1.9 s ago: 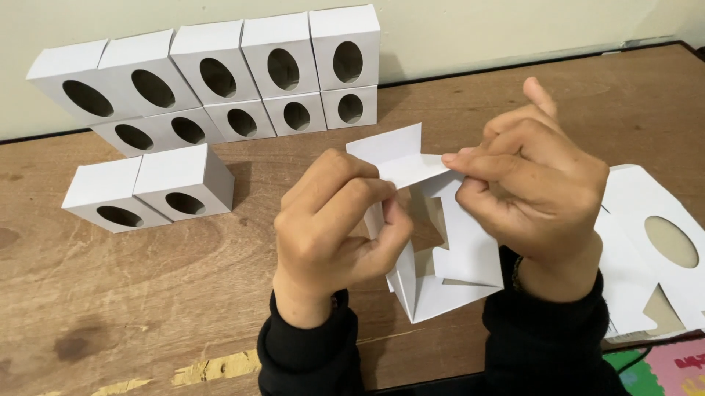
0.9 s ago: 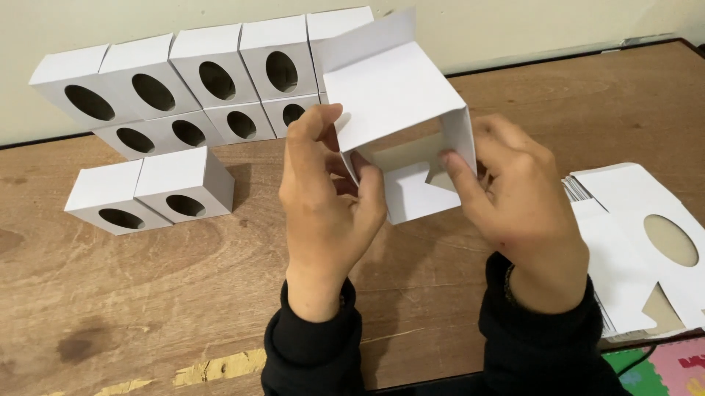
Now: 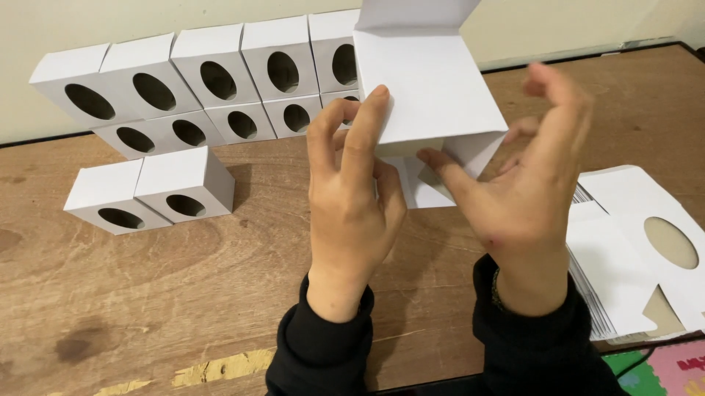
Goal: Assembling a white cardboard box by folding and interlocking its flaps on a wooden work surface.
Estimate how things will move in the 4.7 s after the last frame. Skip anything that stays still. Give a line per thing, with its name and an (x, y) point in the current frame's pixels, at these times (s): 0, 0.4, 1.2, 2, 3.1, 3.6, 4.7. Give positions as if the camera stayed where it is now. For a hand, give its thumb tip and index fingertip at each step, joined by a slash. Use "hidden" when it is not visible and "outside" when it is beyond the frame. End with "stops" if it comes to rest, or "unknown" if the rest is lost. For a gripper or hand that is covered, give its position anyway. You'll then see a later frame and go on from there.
white cardboard box with oval window: (427, 116) (439, 127) (401, 138) (386, 124) (415, 103) (396, 124) (402, 184)
left hand: (365, 157)/(381, 99) (375, 163)/(370, 113) (339, 176)/(343, 98) (373, 142)/(300, 88) (341, 172)/(377, 92) (352, 211)/(370, 176) (386, 166)/(398, 140)
right hand: (430, 147)/(514, 91) (518, 105)/(521, 124) (435, 174)/(432, 119) (460, 114)/(462, 83) (491, 130)/(470, 142) (468, 163)/(484, 134) (423, 138)/(435, 135)

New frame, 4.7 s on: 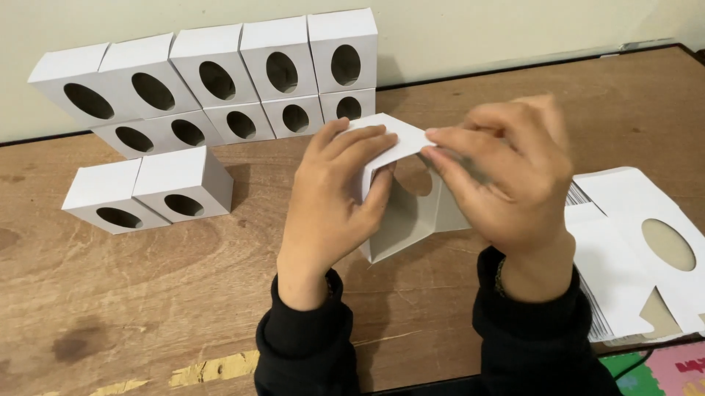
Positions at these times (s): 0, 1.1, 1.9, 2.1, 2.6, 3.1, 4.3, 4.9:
white cardboard box with oval window: (399, 185) (397, 173) (409, 194) (407, 194) (401, 195) (409, 205) (414, 199) (416, 210)
left hand: (383, 166)/(395, 141) (384, 159)/(392, 150) (384, 165)/(391, 173) (364, 169)/(363, 176) (373, 160)/(388, 164) (385, 164)/(403, 164) (396, 176)/(399, 178) (390, 182)/(397, 186)
right hand: (419, 139)/(432, 136) (422, 139)/(418, 146) (446, 147)/(429, 165) (450, 161)/(439, 171) (441, 172)/(428, 165) (442, 170)/(430, 152) (436, 165)/(430, 161) (418, 160)/(416, 182)

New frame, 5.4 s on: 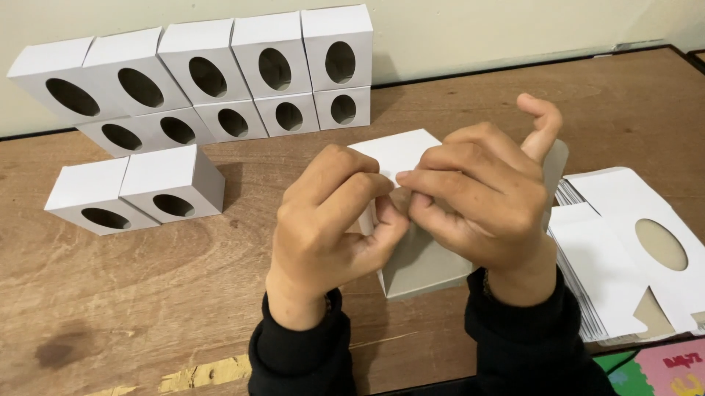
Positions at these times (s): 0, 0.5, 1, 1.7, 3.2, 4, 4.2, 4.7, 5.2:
left hand: (387, 183)/(383, 199) (369, 184)/(379, 172) (393, 182)/(393, 178) (387, 185)/(390, 194) (397, 177)/(403, 178) (387, 175)/(392, 180) (397, 172)/(393, 181) (390, 182)/(392, 168) (378, 171)/(377, 173)
right hand: (409, 165)/(405, 184) (457, 151)/(445, 173) (460, 147)/(444, 170) (430, 171)/(433, 185) (452, 157)/(445, 180) (446, 159)/(434, 181) (435, 162)/(433, 179) (441, 153)/(433, 180) (462, 151)/(445, 170)

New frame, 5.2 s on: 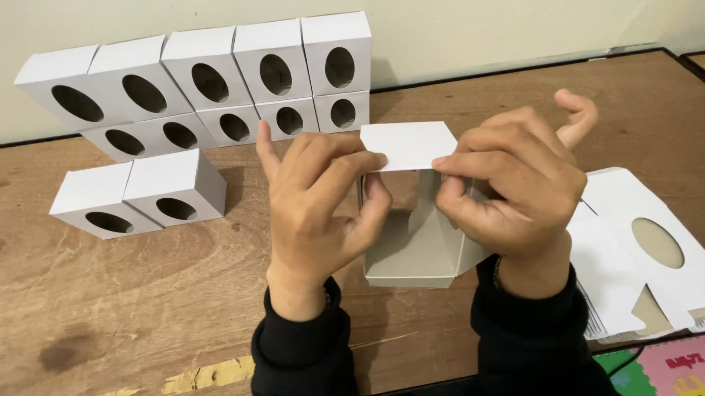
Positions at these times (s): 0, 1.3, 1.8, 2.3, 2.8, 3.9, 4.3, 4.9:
white cardboard box with oval window: (412, 205) (412, 230) (404, 199) (423, 202) (410, 194) (415, 206) (416, 208) (420, 214)
left hand: (378, 171)/(376, 173) (383, 185)/(376, 204) (388, 182)/(362, 214) (396, 162)/(384, 199) (393, 157)/(386, 187) (404, 195)/(396, 192) (395, 185)/(397, 191) (414, 194)/(401, 191)
right hand: (458, 151)/(442, 170) (417, 169)/(412, 178) (430, 173)/(410, 171) (433, 157)/(419, 171) (437, 159)/(436, 168) (443, 157)/(443, 180) (440, 171)/(440, 183) (444, 162)/(436, 182)

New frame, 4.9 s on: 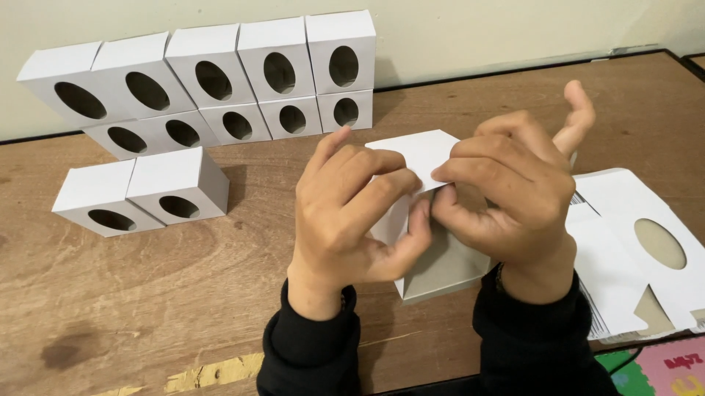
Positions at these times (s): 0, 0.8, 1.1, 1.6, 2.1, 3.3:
white cardboard box with oval window: (427, 215) (421, 222) (416, 226) (379, 219) (369, 222) (472, 193)
left hand: (423, 195)/(409, 191) (404, 187)/(401, 194) (386, 186)/(389, 185) (293, 157)/(302, 156) (295, 153)/(301, 151) (456, 246)/(430, 184)
right hand: (451, 163)/(442, 183) (426, 174)/(421, 182) (421, 166)/(411, 168) (477, 229)/(446, 233) (445, 274)/(430, 257) (526, 147)/(550, 143)

